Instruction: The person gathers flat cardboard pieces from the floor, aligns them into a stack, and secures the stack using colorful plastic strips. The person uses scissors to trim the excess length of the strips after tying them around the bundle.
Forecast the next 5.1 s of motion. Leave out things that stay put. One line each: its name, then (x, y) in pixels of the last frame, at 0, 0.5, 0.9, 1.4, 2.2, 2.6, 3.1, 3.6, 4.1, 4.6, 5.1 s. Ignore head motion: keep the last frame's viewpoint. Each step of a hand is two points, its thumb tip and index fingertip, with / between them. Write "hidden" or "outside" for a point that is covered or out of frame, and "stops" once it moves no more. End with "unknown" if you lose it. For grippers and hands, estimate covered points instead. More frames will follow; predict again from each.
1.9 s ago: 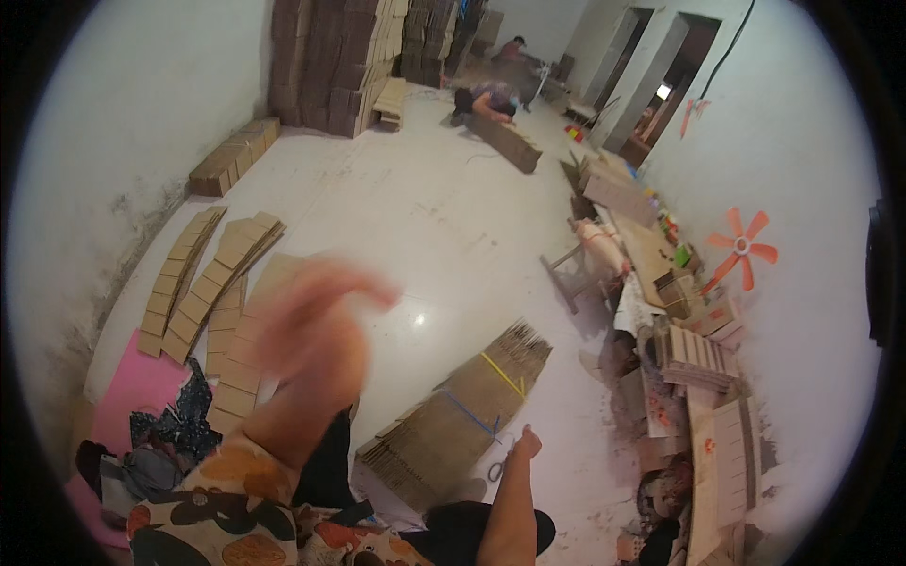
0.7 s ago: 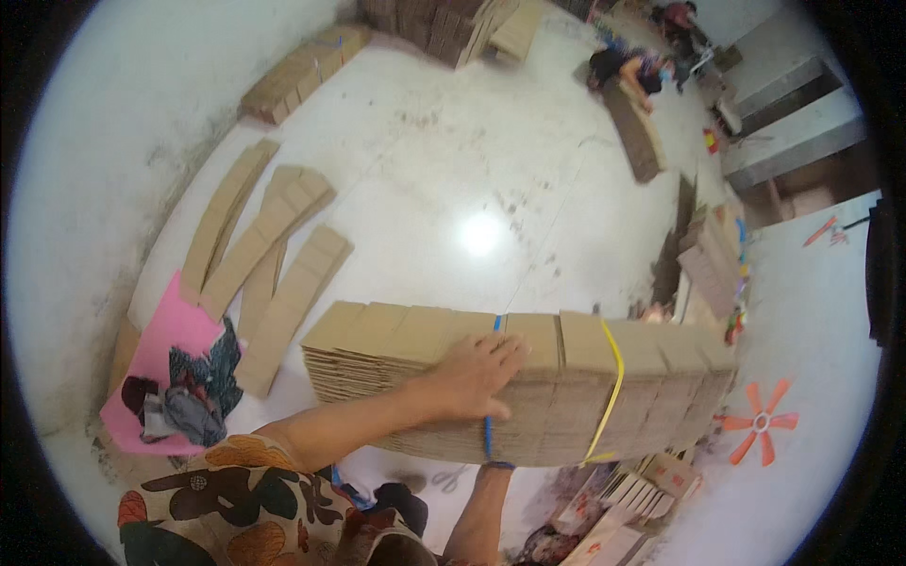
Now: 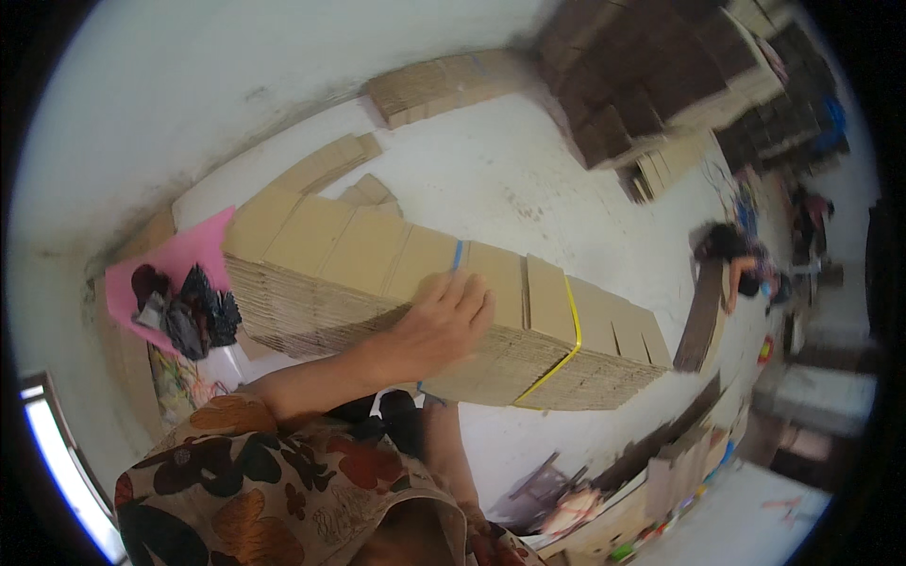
cardboard bundle tied with blue and yellow straps: (453, 318) (477, 88) (475, 57) (468, 52) (488, 67) (488, 67) hidden hidden hidden hidden hidden
left hand: (470, 353)/(487, 295) (468, 126)/(454, 88) (460, 59)/(446, 41) (444, 46)/(442, 29) (403, 91)/(391, 100) (485, 101)/(475, 102) (594, 186)/(589, 183) (583, 284)/(577, 282) (520, 363)/(522, 362) (436, 531)/(434, 528) (368, 530)/(371, 524)

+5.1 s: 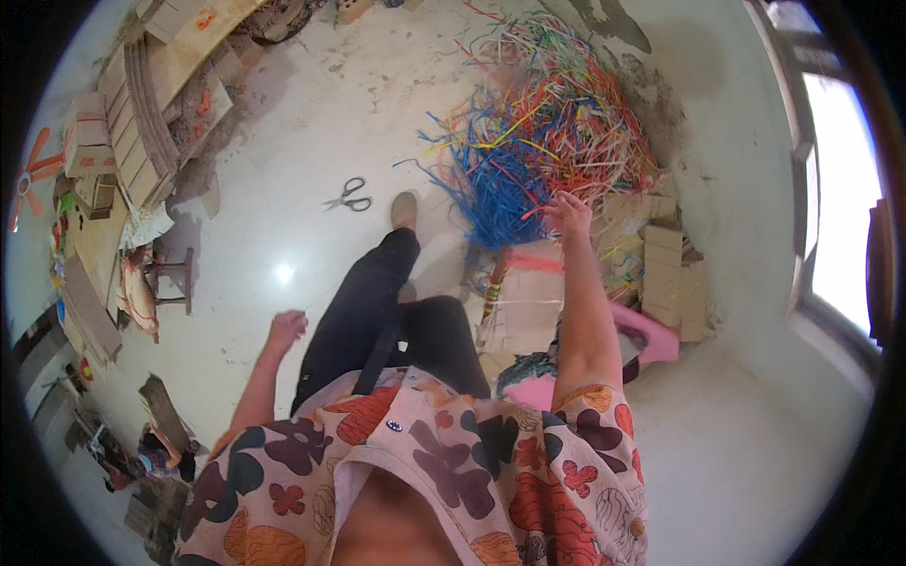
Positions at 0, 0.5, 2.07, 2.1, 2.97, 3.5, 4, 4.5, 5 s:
long yellow plastic strip: hidden hidden (566, 124) (565, 123) (460, 197) (315, 228) (369, 200) (378, 196) (389, 193)
short yellow plastic strip: hidden hidden hidden hidden hidden hidden (591, 164) (591, 196) hidden
left hand: (305, 317)/(307, 314) (381, 234)/(379, 227) (536, 125)/(530, 128) (543, 118)/(537, 124) (225, 218)/(227, 225) (275, 240)/(279, 255) (325, 213)/(328, 228) (345, 209)/(348, 224) (357, 205)/(362, 222)
right hand: (557, 197)/(558, 191) (559, 146)/(559, 142) (553, 145)/(550, 139) (549, 151)/(546, 145) (573, 177)/(567, 171) (575, 159)/(574, 146) (590, 168)/(589, 173) (612, 172)/(609, 173) (596, 212)/(593, 210)

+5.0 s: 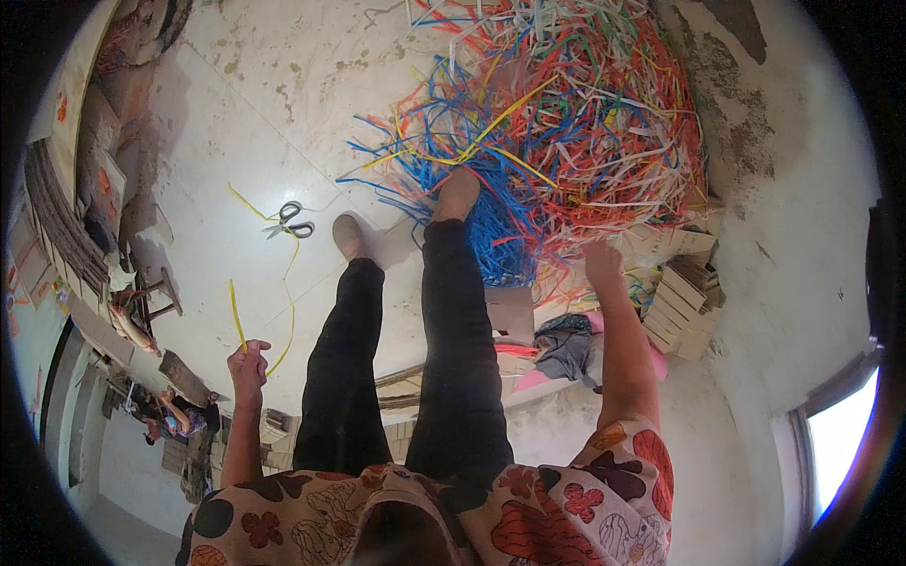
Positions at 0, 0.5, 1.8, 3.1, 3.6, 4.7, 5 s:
long yellow plastic strip: (290, 294) (297, 291) (311, 263) (353, 242) (348, 250) (318, 305) (272, 345)
yellow plastic strip: hidden hidden hidden (499, 67) (520, 102) (357, 320) (263, 348)
left hand: (253, 341)/(266, 350) (262, 342)/(274, 351) (358, 348)/(354, 322) (369, 333)/(378, 336) (356, 333)/(365, 335) (262, 362)/(275, 365) (213, 391)/(218, 391)
right hand: (591, 258)/(588, 250) (538, 193)/(539, 193) (365, 326)/(361, 331) (482, 91)/(487, 68) (520, 115)/(521, 112) (460, 237)/(455, 236) (544, 164)/(541, 165)

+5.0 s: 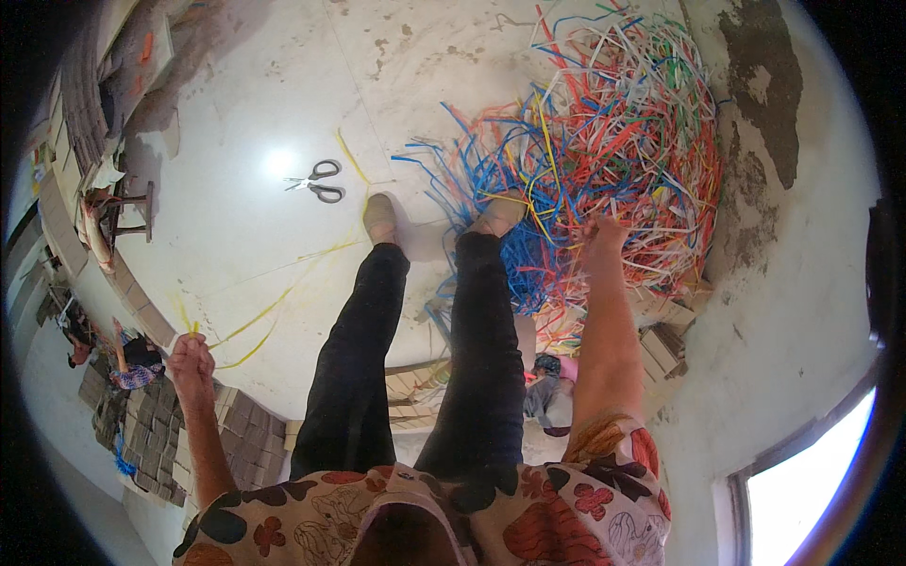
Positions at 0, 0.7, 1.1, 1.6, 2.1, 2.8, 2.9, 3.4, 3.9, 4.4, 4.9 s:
long yellow plastic strip: (280, 304) (373, 241) (388, 215) (382, 215) (372, 251) (179, 373) (144, 388) (116, 391) (98, 398) (82, 394) (87, 412)
yellow plastic strip: (269, 304) (394, 295) (407, 277) (397, 261) (402, 319) (294, 377) (248, 387) (146, 394) (138, 452) (122, 451) (184, 523)
red plastic strip: hidden (551, 42) (551, 42) (563, 46) (635, 178) (683, 280) (542, 360) (220, 511) (112, 460) (119, 462) (129, 506)
left hand: (192, 339)/(197, 339) (337, 314)/(337, 296) (361, 313)/(365, 317) (358, 304)/(361, 303) (357, 341)/(361, 343) (222, 392)/(229, 376) (175, 402)/(184, 379) (152, 417)/(150, 396) (145, 463)/(145, 439) (122, 449)/(130, 442) (144, 477)/(152, 475)
right hand: (595, 213)/(591, 213) (581, 136)/(578, 131) (567, 55)/(567, 49) (562, 56)/(566, 60) (673, 215)/(674, 209) (787, 447)/(809, 426) (714, 462)/(725, 462) (338, 496)/(325, 488) (167, 480)/(169, 476) (180, 479)/(174, 465) (139, 490)/(112, 487)

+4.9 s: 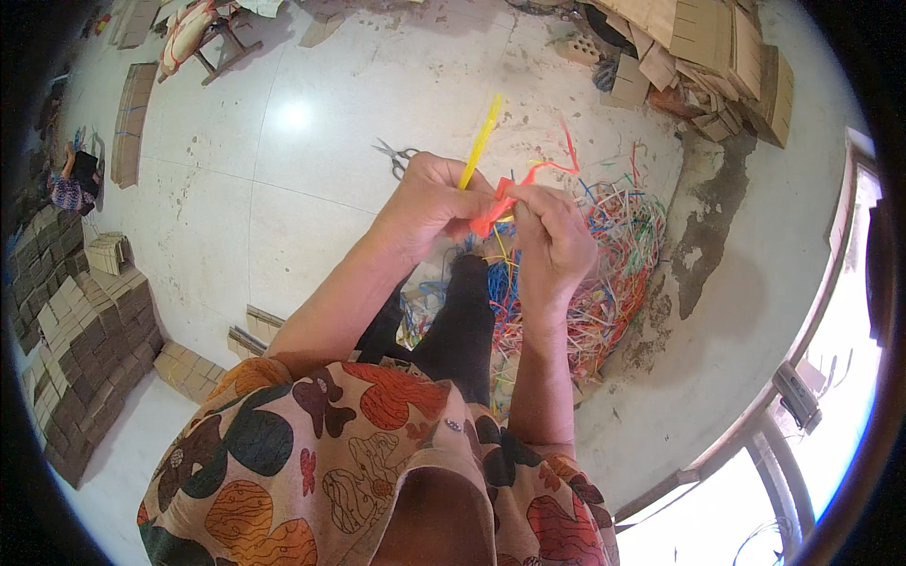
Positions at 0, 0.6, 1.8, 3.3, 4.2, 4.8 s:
long yellow plastic strip: (480, 144) (480, 157) (390, 126) (414, 130) (343, 254) (256, 363)
yellow plastic strip: (501, 241) (508, 153) (488, 170) (498, 239) (407, 256) (194, 286)
red plastic strip: (498, 202) (505, 188) (470, 173) (471, 182) (392, 255) (260, 311)
left hand: (494, 203)/(492, 207) (508, 218)/(496, 214) (455, 158)/(454, 166) (468, 185)/(471, 179) (357, 257)/(363, 241) (244, 355)/(234, 344)
right hand: (514, 204)/(517, 187) (514, 200)/(516, 191) (490, 183)/(474, 192) (479, 181)/(494, 198) (418, 244)/(434, 249) (290, 295)/(297, 285)

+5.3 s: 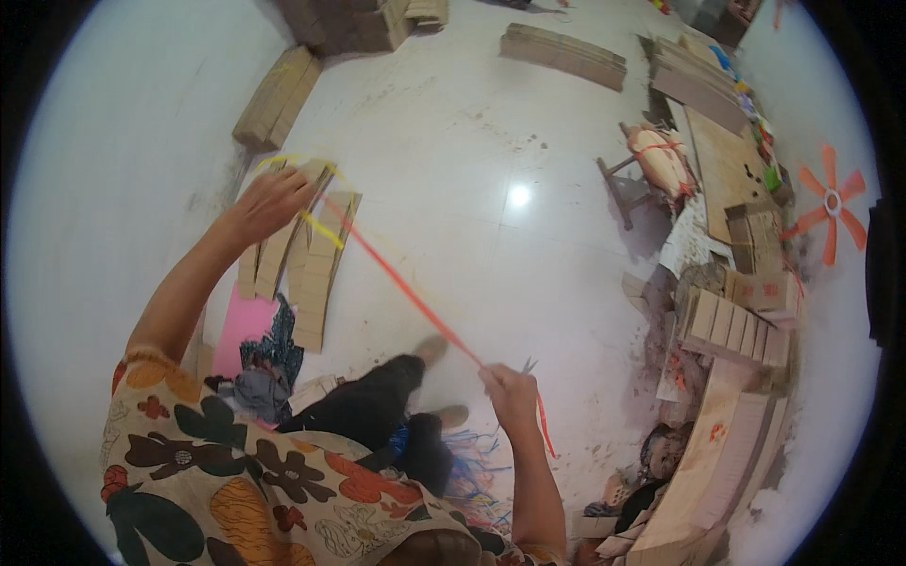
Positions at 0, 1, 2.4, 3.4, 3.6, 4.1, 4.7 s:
long yellow plastic strip: (323, 229) (332, 202) (455, 187) (390, 261) (406, 266) (448, 260) (448, 270)
yellow plastic strip: (297, 163) (375, 199) (467, 267) (487, 299) (495, 278) (530, 275) (515, 270)
red plastic strip: (418, 301) (444, 189) (496, 213) (409, 257) (424, 248) (478, 238) (447, 226)
left hand: (300, 198)/(309, 190) (353, 202)/(365, 209) (482, 199)/(494, 218) (353, 196)/(360, 202) (358, 201)/(367, 208) (386, 217)/(381, 219) (386, 269)/(402, 255)
right hand: (485, 373)/(485, 377) (421, 195)/(413, 198) (487, 258)/(479, 260) (545, 353)/(547, 361) (543, 329)/(547, 344) (545, 293)/(554, 291) (481, 306)/(490, 292)

